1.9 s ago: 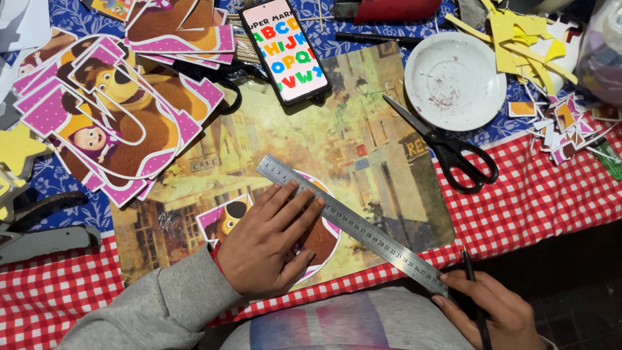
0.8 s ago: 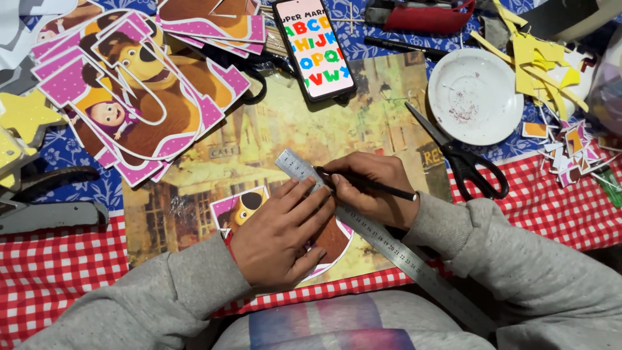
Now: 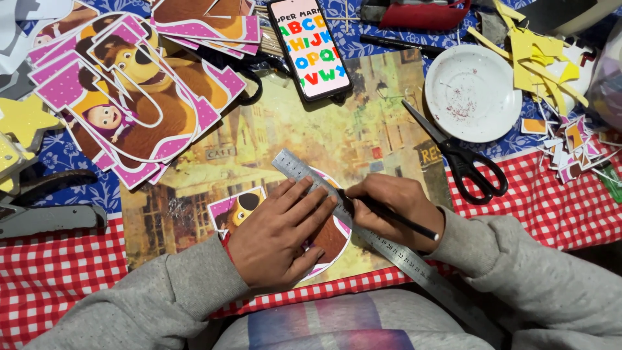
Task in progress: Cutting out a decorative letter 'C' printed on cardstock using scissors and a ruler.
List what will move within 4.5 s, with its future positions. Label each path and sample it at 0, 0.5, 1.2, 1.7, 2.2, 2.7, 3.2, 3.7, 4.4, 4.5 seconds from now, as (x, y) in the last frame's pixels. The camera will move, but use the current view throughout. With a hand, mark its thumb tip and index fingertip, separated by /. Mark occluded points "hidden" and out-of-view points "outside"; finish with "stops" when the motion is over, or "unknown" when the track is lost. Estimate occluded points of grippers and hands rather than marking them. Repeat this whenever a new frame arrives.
long steel ruler: (396, 253) (396, 255) (396, 253) (462, 196) (469, 198) (468, 200) (453, 247) (457, 246) (440, 252) (442, 252)
black pen with white end: (391, 215) (406, 230) (463, 292) (553, 301) (558, 301) (554, 296) (539, 304) (554, 293) (517, 267) (516, 270)
cartoon-printed cardstock letter C: (285, 233) (284, 233) (285, 231) (290, 232) (281, 244) (272, 236) (265, 208) (275, 191) stops
left hand: (322, 252)/(332, 197) (322, 251)/(332, 199) (322, 251)/(332, 201) (319, 262)/(310, 225) (290, 289)/(317, 260) (320, 313)/(322, 276) (319, 305)/(323, 274) (295, 284)/(305, 257) (316, 274)/(307, 249) (317, 273)/(306, 249)
right hand: (355, 206)/(351, 195) (369, 220)/(364, 208) (429, 306)/(446, 277) (497, 279)/(526, 269) (504, 276)/(531, 267) (503, 276)/(527, 266) (492, 293)/(504, 265) (508, 290)/(513, 262) (481, 270)/(480, 245) (481, 271)/(480, 246)

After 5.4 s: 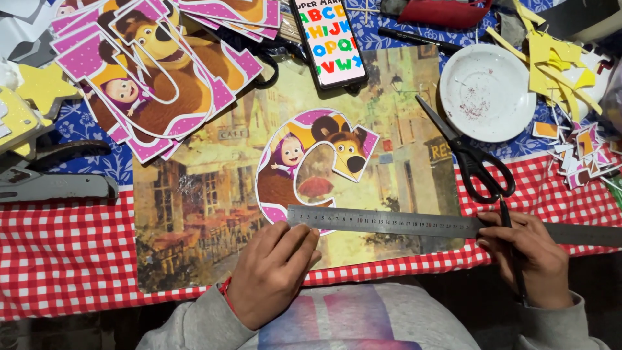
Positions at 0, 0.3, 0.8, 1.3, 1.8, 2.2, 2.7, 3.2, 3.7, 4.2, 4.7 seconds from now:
black pen with white end: (513, 253) (514, 250) (519, 241) (520, 246) (522, 247) (523, 246) (449, 226) (365, 203) (365, 201) (382, 207) (391, 206)
right hand: (482, 239)/(485, 227) (484, 237)/(486, 226) (488, 225)/(493, 219) (485, 233)/(494, 222) (488, 234)/(495, 226) (488, 233)/(496, 228) (618, 280)/(545, 234) (324, 213)/(324, 204) (325, 207)/(324, 203) (343, 207)/(343, 208) (351, 206)/(352, 207)

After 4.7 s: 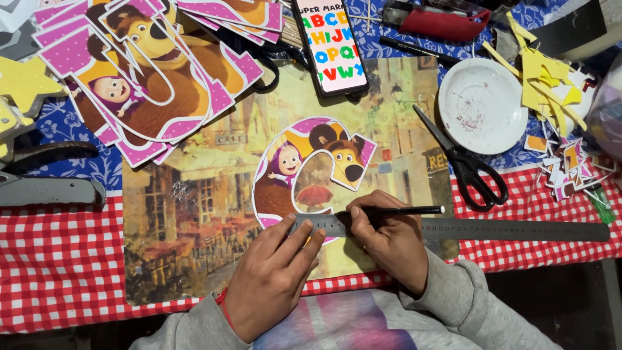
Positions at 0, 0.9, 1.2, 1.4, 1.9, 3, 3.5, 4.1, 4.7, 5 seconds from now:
long steel ruler: (452, 228) (449, 228) (449, 237) (448, 236) (446, 242) (476, 222) (459, 238) (441, 236) (445, 223) (445, 217)
black pen with white end: (394, 211) (485, 250) (488, 256) (502, 253) (500, 252) (540, 246) (510, 253) (485, 246) (494, 239) (497, 234)
cartoon-printed cardstock letter C: (285, 163) (285, 163) (285, 171) (283, 170) (255, 179) (287, 173) (347, 202) (356, 205) stops
left hand: (313, 261)/(320, 231) (309, 261)/(320, 231) (314, 260)/(302, 221) (313, 260)/(280, 211) (317, 269)/(284, 215) (298, 239)/(261, 177) (290, 228)/(353, 164) (347, 265)/(341, 222) (351, 274)/(335, 222) (351, 273)/(335, 220)
right hand: (354, 210)/(354, 211) (456, 248)/(465, 220) (463, 254)/(467, 229) (479, 253)/(479, 224) (502, 262)/(484, 228) (512, 250)/(524, 218) (494, 260)/(497, 228) (467, 255)/(467, 225) (470, 241)/(476, 216) (474, 231)/(481, 216)

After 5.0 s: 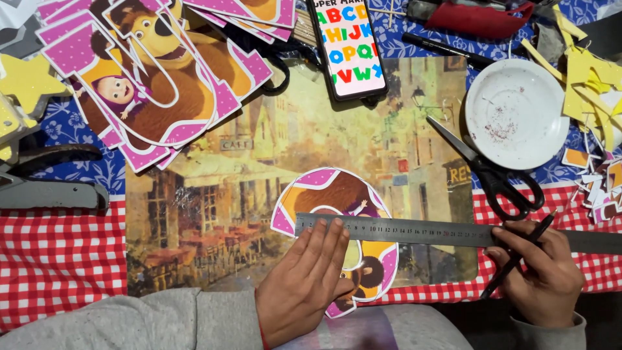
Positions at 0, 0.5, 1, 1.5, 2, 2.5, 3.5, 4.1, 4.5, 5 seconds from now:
long steel ruler: (459, 234) (459, 232) (457, 234) (460, 237) (483, 248) (476, 246) (426, 299) (422, 310) (418, 318) (415, 318)
black pen with white end: (517, 256) (520, 253) (514, 256) (529, 268) (546, 284) (539, 288) (488, 330) (481, 335) (472, 340) (472, 346)
cartoon-printed cardstock letter C: (362, 210) (362, 209) (359, 201) (358, 179) (330, 181) (296, 179) (285, 207) stops
left hand: (352, 287)/(339, 231) (349, 286)/(341, 232) (349, 278)/(338, 217) (331, 296)/(334, 254) (329, 268)/(325, 211) (331, 267)/(287, 204) (333, 278)/(330, 228) stops
right hand: (491, 250)/(501, 234) (493, 244)/(507, 232) (490, 248)/(499, 231) (493, 264)/(513, 236) (509, 279)/(533, 255) (502, 282)/(523, 257) (448, 333)/(466, 308) (440, 341)/(458, 320) outside/(450, 331) outside/(447, 335)

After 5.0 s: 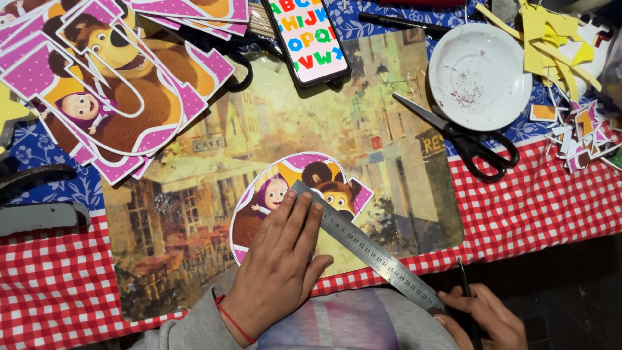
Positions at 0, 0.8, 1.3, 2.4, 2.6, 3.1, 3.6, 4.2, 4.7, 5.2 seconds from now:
long steel ruler: (411, 285) (410, 282) (409, 286) (438, 249) (436, 249) (434, 249) (431, 249) (430, 252) (427, 256) (417, 268)
black pen with white end: (469, 304) (473, 305) (470, 311) (501, 294) (497, 293) (494, 291) (494, 291) (494, 291) (492, 290) (484, 291)
left hand: (328, 258)/(316, 207) (328, 259)/(317, 209) (330, 258)/(315, 206) (291, 258)/(241, 200) (292, 257)/(246, 198) (294, 258)/(252, 201) (294, 258)/(253, 199) (295, 255)/(256, 197) (295, 253)/(254, 199) (288, 252)/(261, 197)
right hand: (438, 316)/(446, 298) (440, 313)/(447, 292) (438, 316)/(445, 297) (455, 291)/(475, 271) (451, 291)/(471, 269) (449, 290)/(468, 268) (450, 291)/(468, 269) (451, 291)/(469, 269) (449, 292)/(466, 268) (445, 300)/(457, 275)

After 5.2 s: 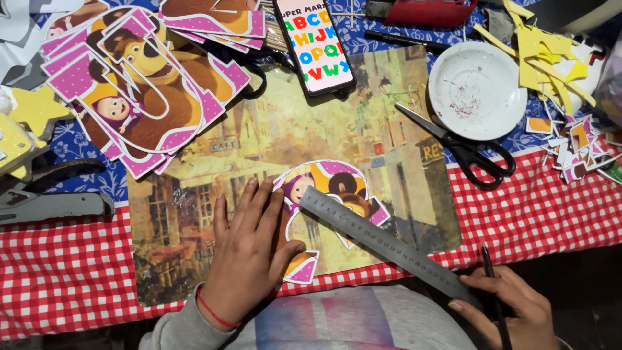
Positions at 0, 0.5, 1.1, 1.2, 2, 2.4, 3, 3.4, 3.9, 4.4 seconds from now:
long steel ruler: (428, 270) (416, 271) (423, 272) (424, 272) (435, 267) (423, 279) (424, 280) (435, 270) (460, 237) (464, 201)
black pen with white end: (496, 295) (482, 296) (490, 296) (493, 295) (498, 290) (483, 299) (485, 299) (495, 294) (532, 284) (520, 244)
left hand: (302, 245)/(278, 192) (315, 250)/(281, 205) (317, 253)/(290, 198) (313, 251)/(290, 199) (303, 250)/(318, 215) (302, 251)/(316, 212) (303, 254)/(317, 214) (302, 252)/(316, 212) (298, 243)/(308, 203) (293, 245)/(242, 193)
right hand: (457, 303)/(468, 278) (444, 303)/(456, 280) (452, 303)/(464, 277) (456, 304)/(467, 278) (465, 296)/(471, 269) (450, 318)/(459, 291) (450, 316)/(459, 289) (458, 299)/(469, 274) (491, 269)/(509, 251) (486, 229)/(507, 219)

